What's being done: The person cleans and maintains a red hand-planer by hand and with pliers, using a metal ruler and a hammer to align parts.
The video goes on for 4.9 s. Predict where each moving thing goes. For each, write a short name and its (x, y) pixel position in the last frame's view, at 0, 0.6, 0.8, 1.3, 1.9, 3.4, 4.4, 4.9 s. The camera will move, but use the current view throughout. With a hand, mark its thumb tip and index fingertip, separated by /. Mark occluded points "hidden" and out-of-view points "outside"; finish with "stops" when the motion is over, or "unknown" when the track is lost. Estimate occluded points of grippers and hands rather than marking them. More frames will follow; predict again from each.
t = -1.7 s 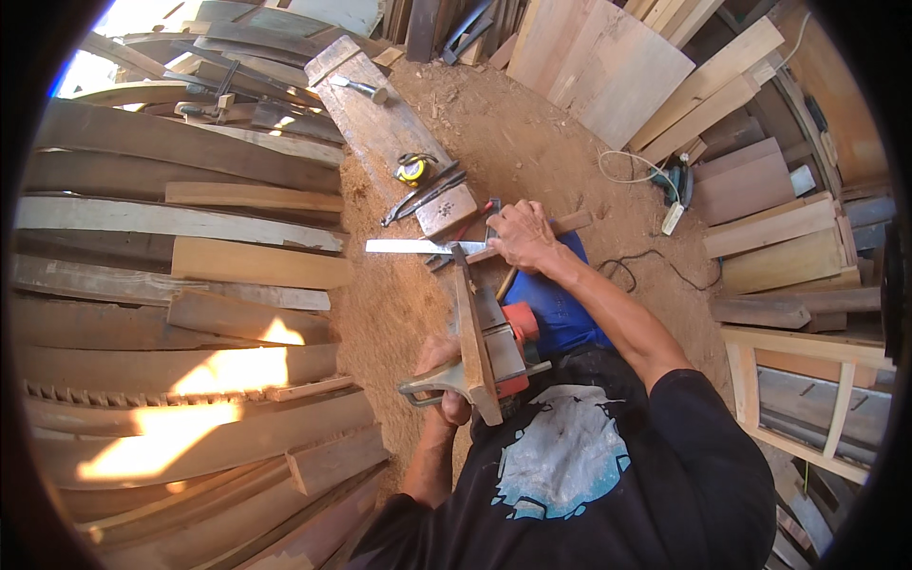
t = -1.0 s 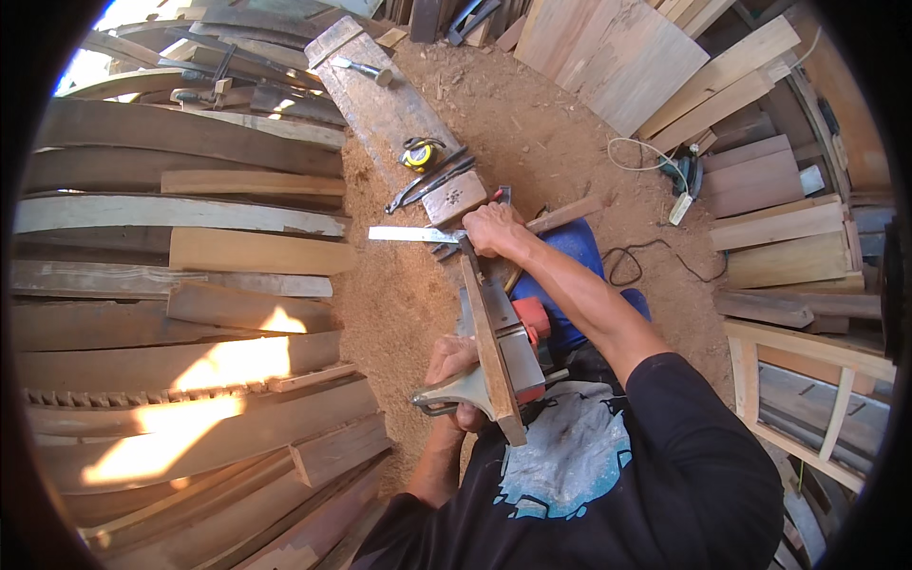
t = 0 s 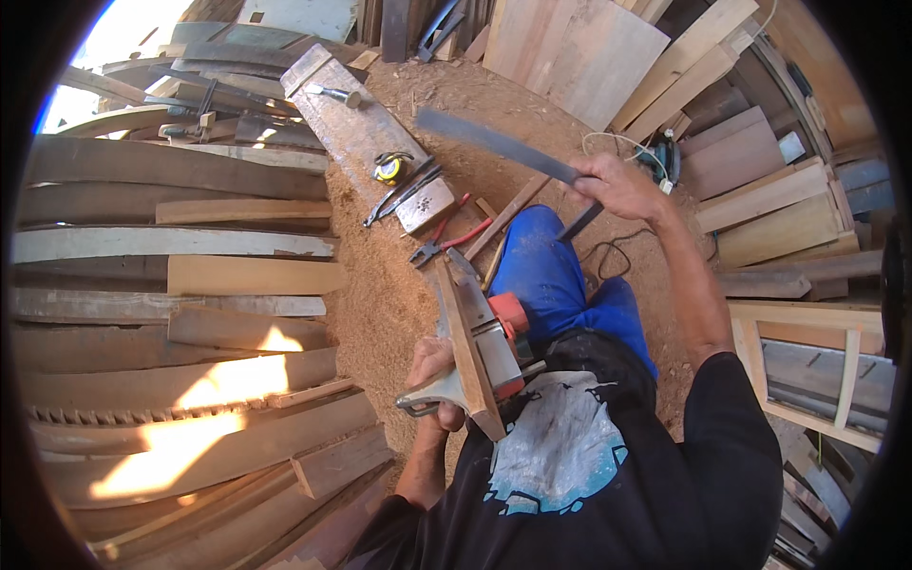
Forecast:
metal try-square ruler with black handle: (530, 157) (539, 249) (539, 250) (537, 248) (573, 285) (567, 280) stops
left hand: (455, 400)/(458, 346) (455, 398)/(458, 344) (457, 396)/(458, 343) (454, 392)/(456, 342) (453, 389)/(454, 340) (456, 381)/(454, 337) stops
right hand: (569, 185)/(564, 184) (559, 242)/(574, 241) (554, 242)/(570, 241) (552, 243)/(569, 242) (606, 268)/(626, 271) (599, 272)/(616, 278) (593, 273)/(605, 275) (592, 272)/(604, 273)

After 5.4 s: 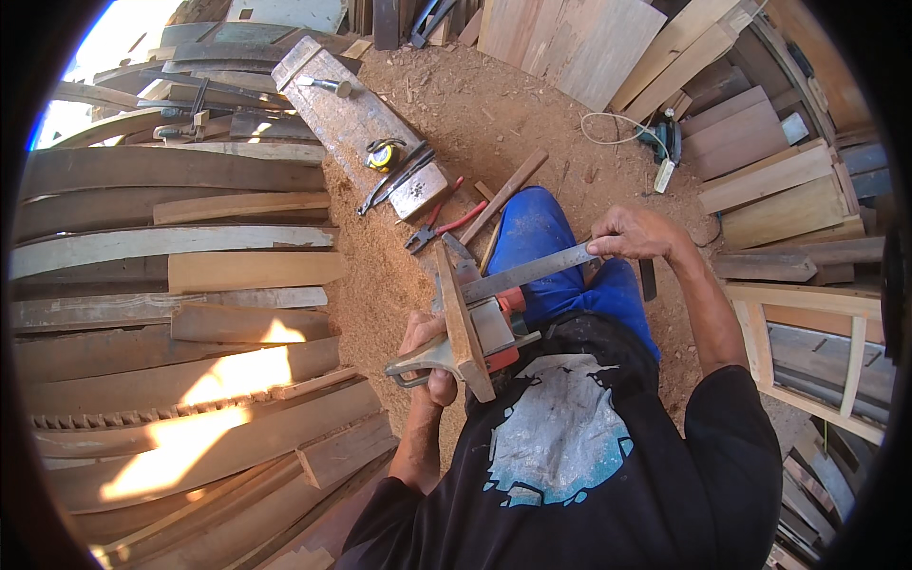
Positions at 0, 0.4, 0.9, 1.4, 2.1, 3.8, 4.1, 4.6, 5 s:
metal try-square ruler with black handle: (557, 261) (558, 260) (558, 259) (555, 259) (557, 257) (558, 257) (557, 257) (558, 256) (540, 176)
right hand: (589, 253)/(606, 254) (589, 253)/(603, 255) (589, 253)/(602, 256) (587, 251)/(602, 254) (589, 250)/(608, 253) (592, 252)/(604, 253) (590, 251)/(605, 253) (590, 248)/(609, 251) (581, 197)/(583, 200)

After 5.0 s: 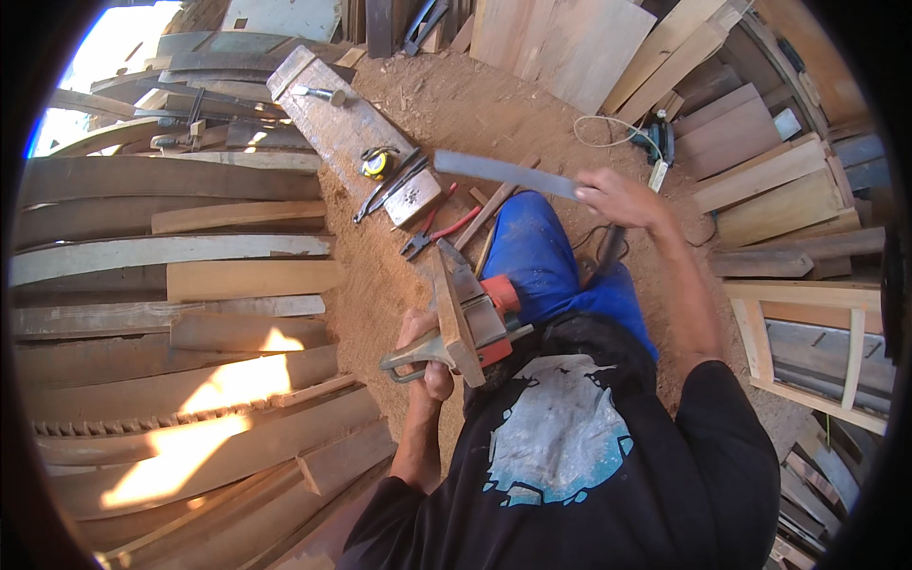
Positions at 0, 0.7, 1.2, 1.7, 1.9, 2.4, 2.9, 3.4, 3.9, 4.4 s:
metal try-square ruler with black handle: (534, 180) (413, 218) stops
left hand: (447, 357)/(445, 319) (451, 358)/(449, 318) (447, 339)/(447, 308) (449, 329)/(448, 301) (451, 329)/(450, 302) (452, 331)/(451, 303) (449, 326)/(449, 300) stops
right hand: (575, 199)/(577, 202) (442, 229)/(434, 208) (530, 240)/(524, 231) (506, 345)/(495, 335) (503, 344)/(498, 333) (500, 350)/(490, 336) (496, 342)/(490, 334) (498, 337)/(492, 330) stops

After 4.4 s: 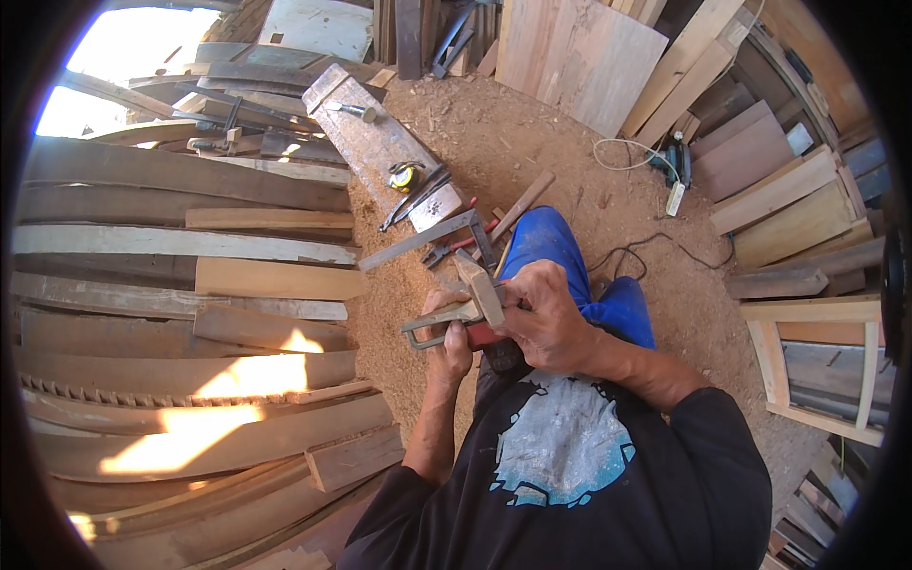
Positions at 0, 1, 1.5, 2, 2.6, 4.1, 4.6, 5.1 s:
red hand-planer with wooden fence: (479, 305) (479, 304) (486, 312) (491, 311) (498, 304) (480, 313) stops
metal try-square ruler with black handle: (437, 231) (437, 231) (437, 231) (438, 235) (502, 162) (567, 267) (558, 268) (559, 269)
left hand: (462, 321)/(464, 300) (460, 319)/(462, 298) (470, 336)/(468, 310) (473, 341)/(467, 310) (483, 325)/(480, 301) (457, 345)/(453, 320) (455, 348)/(451, 327) (453, 346)/(449, 328)
right hand: (504, 330)/(500, 325) (507, 327)/(503, 326) (527, 249)/(524, 246) (472, 231)/(481, 205) (554, 198)/(548, 188) (609, 259)/(616, 260) (596, 261)/(601, 261) (594, 262)/(600, 261)

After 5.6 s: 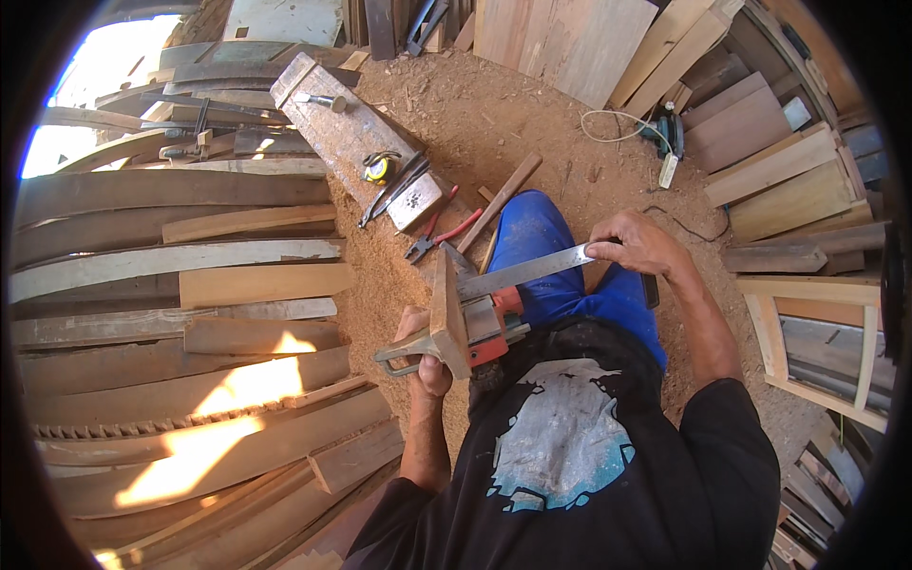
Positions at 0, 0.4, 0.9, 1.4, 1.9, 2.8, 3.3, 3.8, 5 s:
red hand-planer with wooden fence: (467, 313) (467, 313) (467, 312) (467, 312) (467, 312) (474, 311) (471, 312) (464, 300) (460, 289)
metal try-square ruler with black handle: (550, 264) (549, 264) (549, 262) (549, 262) (549, 261) (455, 152) (407, 211) (426, 202) (426, 202)
left hand: (441, 350)/(439, 325) (444, 350)/(438, 324) (441, 349)/(439, 323) (438, 351)/(442, 318) (440, 349)/(438, 323) (449, 347)/(450, 313) (450, 343)/(451, 310) (435, 328)/(443, 300) (441, 301)/(449, 286)
right hand: (589, 254)/(597, 251) (588, 254)/(597, 251) (589, 252)/(598, 249) (590, 253)/(598, 250) (587, 251)/(597, 250) (489, 171)/(490, 161) (450, 216)/(440, 202) (471, 233)/(468, 230) (478, 317)/(481, 309)

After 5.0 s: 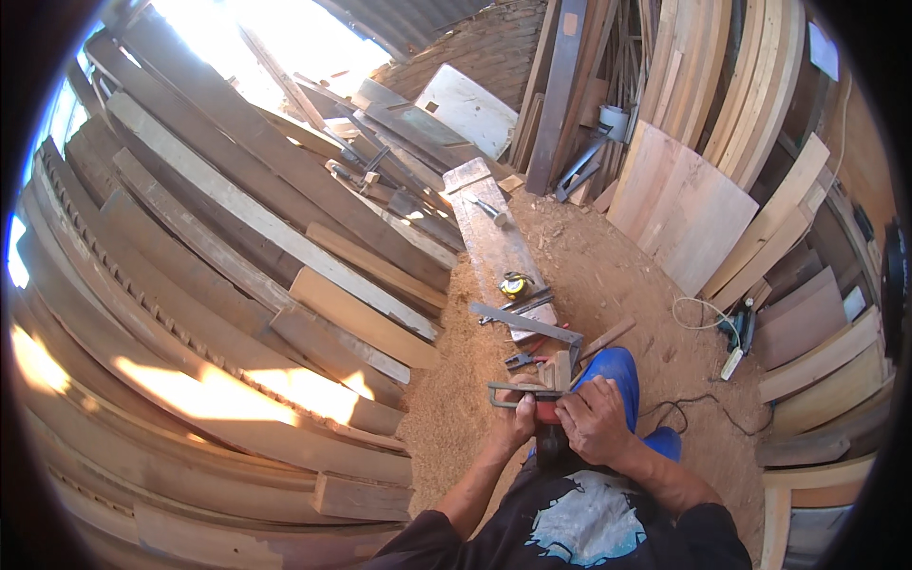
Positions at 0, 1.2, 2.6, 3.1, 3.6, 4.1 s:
metal try-square ruler with black handle: (539, 326) (539, 326) (545, 320) (518, 265) stops
red-handled pliers: (533, 358) (533, 358) (533, 358) (533, 358) (523, 362) (557, 321)
left hand: (531, 397)/(539, 390) (529, 423)/(535, 404) (530, 420)/(535, 402) (527, 415)/(535, 400) (533, 417)/(538, 400) (537, 415)/(540, 398)
right hand: (562, 410)/(567, 405) (545, 360)/(553, 352) (570, 340)/(575, 333) (540, 288)/(540, 276) (544, 367)/(544, 364) (578, 339)/(573, 332)

